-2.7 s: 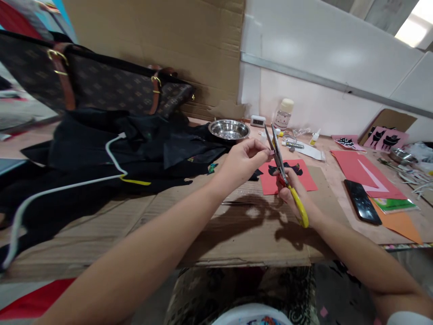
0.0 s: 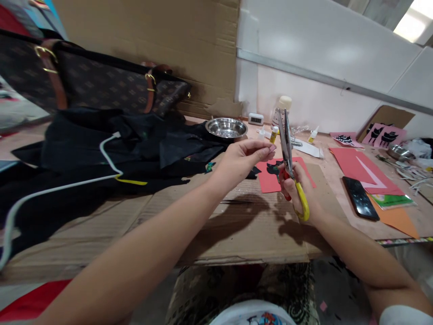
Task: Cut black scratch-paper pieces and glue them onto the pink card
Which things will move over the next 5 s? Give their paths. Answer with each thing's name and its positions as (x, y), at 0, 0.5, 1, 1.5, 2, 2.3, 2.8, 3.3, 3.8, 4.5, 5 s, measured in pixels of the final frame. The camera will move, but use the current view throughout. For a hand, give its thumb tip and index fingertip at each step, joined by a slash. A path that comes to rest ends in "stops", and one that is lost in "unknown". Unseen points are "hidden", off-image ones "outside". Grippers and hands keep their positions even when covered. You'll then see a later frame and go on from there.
scissors with yellow and red handles: (290, 168) (289, 168) (287, 169) (284, 170) (282, 170) stops
left hand: (279, 148)/(274, 148) (281, 154)/(276, 149) (279, 149)/(273, 150) (276, 148)/(270, 149) (276, 155)/(267, 156) (276, 151)/(272, 153) (272, 150)/(262, 152) (274, 150)/(264, 155) (271, 152)/(263, 155) (269, 152)/(264, 154) (267, 154)/(262, 154)
right hand: (283, 177)/(278, 172) (283, 178)/(279, 172) (280, 180)/(277, 172) (277, 184)/(275, 173) (277, 187)/(274, 175) (276, 187)/(275, 174) (277, 189)/(273, 175) (274, 189)/(273, 177) (272, 187)/(273, 176) stops

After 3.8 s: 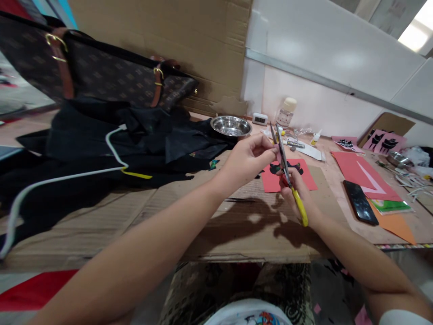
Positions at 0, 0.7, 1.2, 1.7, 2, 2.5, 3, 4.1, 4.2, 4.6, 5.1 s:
small pink-backed scratch-paper piece: (277, 148) (277, 148) (276, 149) (276, 147) (276, 147) (275, 147) (275, 144) (272, 140) stops
left hand: (279, 153)/(271, 155) (277, 153)/(272, 154) (275, 154)/(271, 154) (276, 153)/(271, 154) (277, 152)/(271, 154) (277, 152)/(270, 154) (278, 143)/(272, 148) (273, 145)/(268, 146) stops

